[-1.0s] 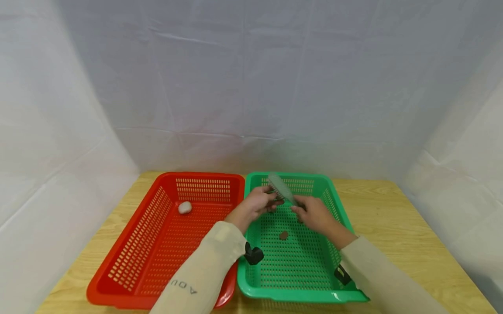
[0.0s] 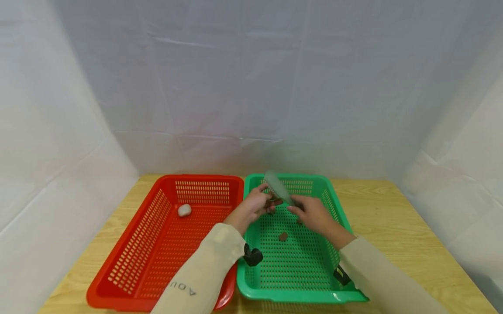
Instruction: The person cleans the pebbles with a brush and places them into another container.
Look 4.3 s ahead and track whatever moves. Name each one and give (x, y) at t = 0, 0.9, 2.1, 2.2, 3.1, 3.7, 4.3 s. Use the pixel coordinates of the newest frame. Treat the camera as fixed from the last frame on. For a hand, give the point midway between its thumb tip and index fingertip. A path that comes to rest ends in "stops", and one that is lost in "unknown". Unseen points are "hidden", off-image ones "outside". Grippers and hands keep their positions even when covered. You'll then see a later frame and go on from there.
pale green scrub brush: (283, 192) (293, 189) (286, 193) (286, 192) (288, 191) (284, 194) (296, 189)
right hand: (279, 201) (287, 201) (281, 205) (282, 204) (283, 199) (280, 204) (289, 198)

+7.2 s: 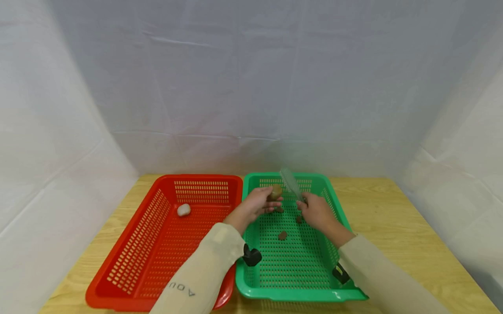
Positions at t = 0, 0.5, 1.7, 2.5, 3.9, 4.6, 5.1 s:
pale green scrub brush: (295, 189) (286, 188) (293, 190) (282, 192) (282, 192) (292, 190) (290, 189)
left hand: (267, 187) (269, 187) (271, 188) (272, 194) (271, 193) (273, 192) (275, 194)
right hand: (290, 201) (282, 196) (287, 200) (278, 202) (278, 204) (287, 199) (284, 198)

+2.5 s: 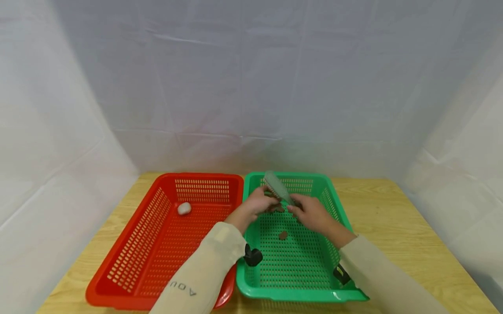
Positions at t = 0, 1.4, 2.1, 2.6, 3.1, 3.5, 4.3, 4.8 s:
pale green scrub brush: (283, 192) (283, 192) (293, 189) (291, 189) (282, 192) (294, 189) (288, 187) (288, 191)

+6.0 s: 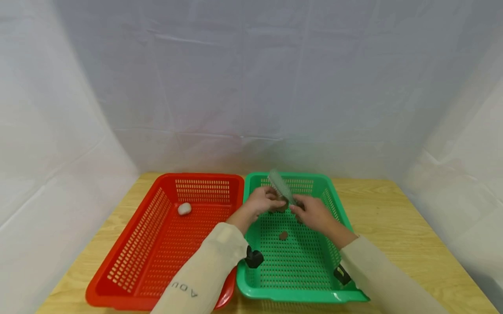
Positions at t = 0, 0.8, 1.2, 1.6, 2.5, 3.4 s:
pale green scrub brush: (285, 191) (293, 186) (284, 189) (294, 189) (284, 191) (297, 185)
tan pebble: (278, 199) (280, 197) (279, 199) (278, 196) (277, 199) (273, 190)
left hand: (277, 196) (276, 192) (277, 196) (275, 194) (274, 193) (272, 186)
right hand: (281, 201) (287, 194) (280, 197) (287, 200) (280, 200) (292, 195)

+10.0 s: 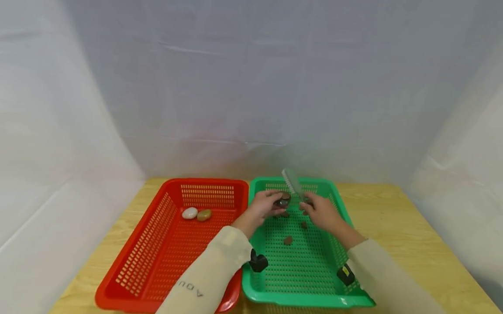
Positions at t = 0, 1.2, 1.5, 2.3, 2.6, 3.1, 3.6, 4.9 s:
pale green scrub brush: (296, 188) (294, 196) (303, 192) (291, 194) (290, 198) (294, 198) (303, 191) (291, 198)
right hand: (292, 198) (293, 206) (296, 202) (291, 200) (289, 207) (293, 207) (298, 200) (290, 208)

